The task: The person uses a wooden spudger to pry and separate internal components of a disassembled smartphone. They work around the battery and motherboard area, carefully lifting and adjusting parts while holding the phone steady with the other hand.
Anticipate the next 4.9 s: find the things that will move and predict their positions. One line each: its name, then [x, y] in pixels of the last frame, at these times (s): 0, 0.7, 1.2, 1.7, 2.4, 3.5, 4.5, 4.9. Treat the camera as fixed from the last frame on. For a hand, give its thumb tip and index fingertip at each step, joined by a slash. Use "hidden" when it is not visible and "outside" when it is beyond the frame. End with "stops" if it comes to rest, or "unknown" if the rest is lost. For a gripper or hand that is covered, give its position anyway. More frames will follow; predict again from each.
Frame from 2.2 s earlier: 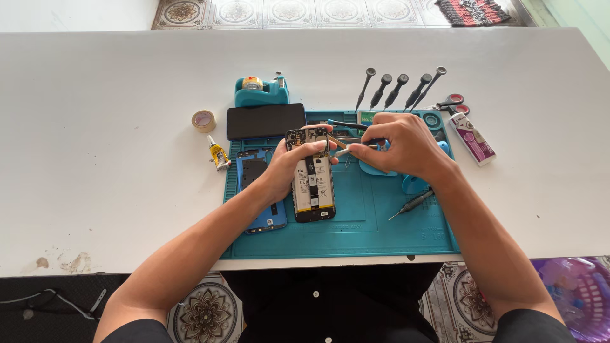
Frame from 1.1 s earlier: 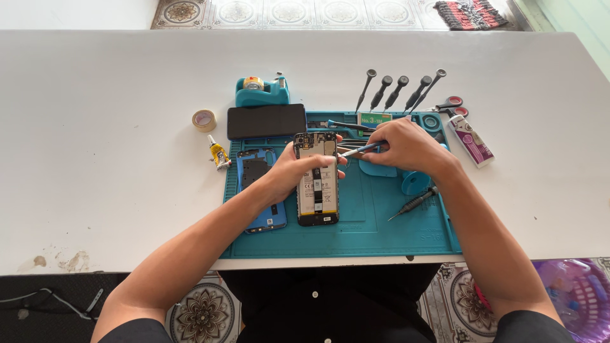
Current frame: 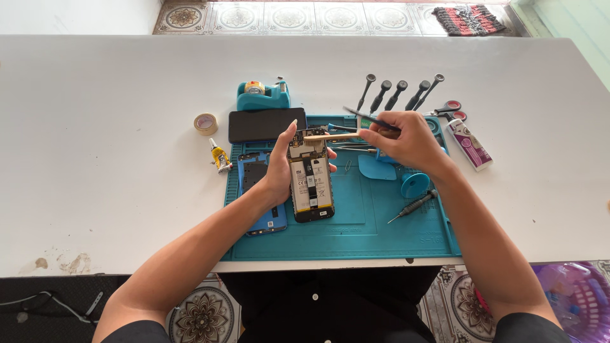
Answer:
wooden brush-like spudger: [340, 136] [327, 152] [332, 144] [329, 150] [324, 155] [337, 141] [324, 154] [332, 144]
dark blue tweezers: [373, 120] [362, 142] [359, 140] [365, 139] [357, 133] [373, 118] [357, 133] [370, 126]
right hand: [364, 134]/[374, 139] [355, 154]/[365, 163] [349, 149]/[369, 160] [353, 149]/[379, 162] [349, 153]/[371, 160] [360, 139]/[381, 148] [346, 153]/[373, 160] [356, 143]/[380, 151]

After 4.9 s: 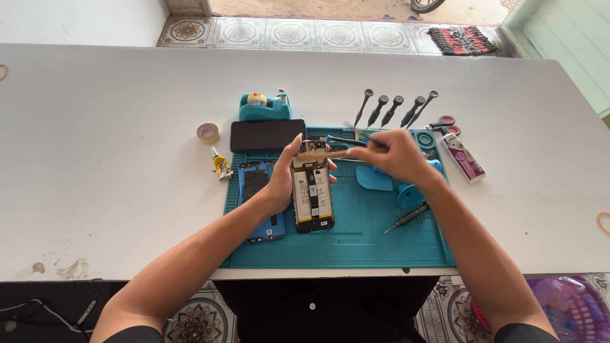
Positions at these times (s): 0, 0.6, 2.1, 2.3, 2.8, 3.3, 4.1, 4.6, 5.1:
dark blue tweezers: [367, 139] [359, 145] [373, 132] [355, 147] [366, 140] [372, 135] [365, 144] [358, 146] [358, 147]
right hand: [353, 155]/[377, 163] [347, 164]/[373, 170] [359, 151]/[388, 159] [345, 165]/[372, 171] [351, 161]/[379, 165] [356, 150]/[385, 161] [350, 158]/[379, 167] [347, 162]/[375, 171] [346, 164]/[375, 171]

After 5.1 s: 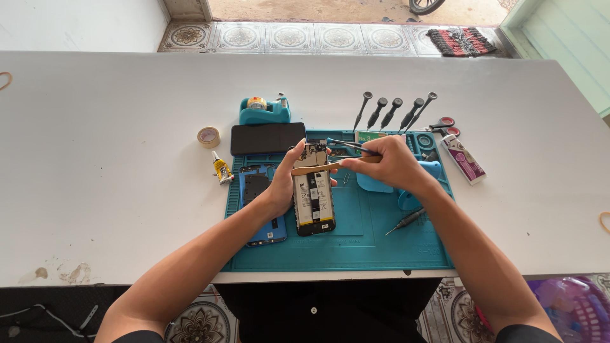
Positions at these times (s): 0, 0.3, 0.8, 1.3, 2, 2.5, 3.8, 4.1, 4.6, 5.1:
wooden brush-like spudger: [325, 168] [339, 150] [341, 150] [341, 151] [336, 153] [340, 152] [325, 159] [340, 150] [339, 158] [328, 162]
dark blue tweezers: [358, 149] [377, 134] [378, 132] [378, 132] [373, 138] [374, 133] [358, 145] [374, 130] [375, 135] [365, 145]
right hand: [347, 166]/[375, 173] [359, 150]/[381, 162] [362, 148]/[385, 161] [362, 149]/[387, 160] [356, 154]/[388, 162] [361, 150]/[385, 161] [345, 159]/[376, 169] [360, 149]/[390, 158] [359, 155]/[389, 161] [351, 161]/[382, 168]

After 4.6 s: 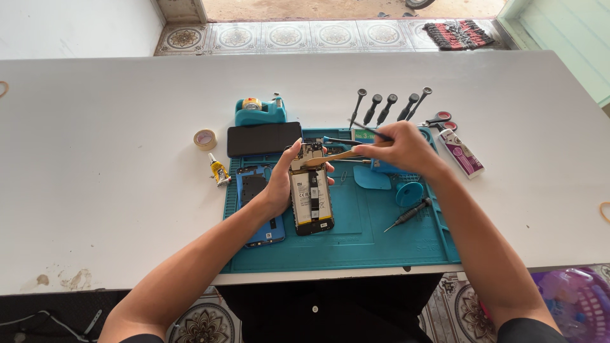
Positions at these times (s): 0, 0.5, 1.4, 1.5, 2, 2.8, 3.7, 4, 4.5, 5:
wooden brush-like spudger: [336, 156] [326, 161] [334, 157] [325, 164] [333, 159] [321, 167] [327, 164] [339, 148] [329, 159] [323, 164]
dark blue tweezers: [372, 131] [362, 142] [372, 135] [358, 143] [371, 133] [354, 146] [361, 144] [374, 128] [366, 135] [352, 147]
right hand: [357, 153]/[387, 158] [348, 159]/[380, 164] [356, 154]/[387, 160] [346, 162]/[375, 166] [355, 157]/[385, 159] [343, 164]/[372, 168] [348, 163]/[377, 166] [360, 146]/[393, 155] [353, 155]/[382, 162] [341, 163]/[371, 170]

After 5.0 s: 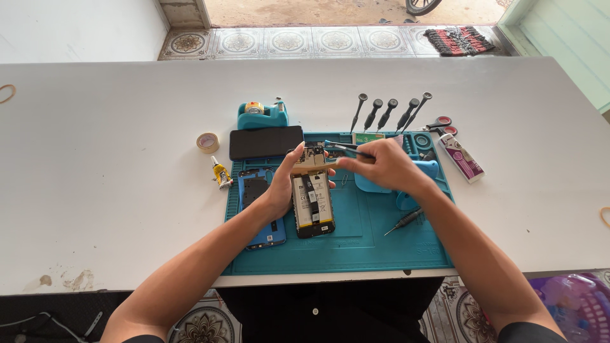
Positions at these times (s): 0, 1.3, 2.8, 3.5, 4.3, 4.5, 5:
wooden brush-like spudger: [324, 168] [344, 165] [354, 166] [356, 166] [347, 164] [342, 158] [339, 163]
dark blue tweezers: [354, 152] [359, 147] hidden hidden [364, 163] [367, 159] [363, 151]
left hand: [298, 150]/[327, 157] [317, 160]/[326, 167] [330, 169]/[333, 162] [332, 169]/[334, 164] [330, 167]/[333, 156] [319, 155]/[334, 153] [296, 144]/[330, 154]

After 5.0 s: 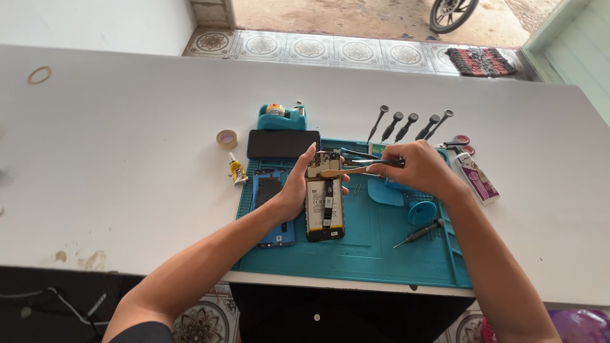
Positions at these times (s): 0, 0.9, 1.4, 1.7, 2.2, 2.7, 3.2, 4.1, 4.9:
wooden brush-like spudger: [352, 171] [351, 163] [346, 171] [353, 160] [349, 157] [345, 159] [328, 165] [347, 163] [347, 172]
dark blue tweezers: [376, 162] [374, 163] [378, 160] [381, 158] [380, 154] [373, 157] [360, 166] [377, 156] [367, 166]
left hand: [311, 148]/[343, 162] [318, 156]/[338, 168] [320, 158]/[337, 169] [320, 157]/[340, 168] [322, 158]/[339, 170] stops
right hand: [373, 171]/[385, 172] [367, 168]/[380, 170] [359, 177]/[376, 179] [370, 165]/[386, 169] [368, 162]/[385, 167] [362, 164]/[383, 174] [349, 169]/[369, 186] [361, 166]/[386, 179] [360, 164]/[370, 181]

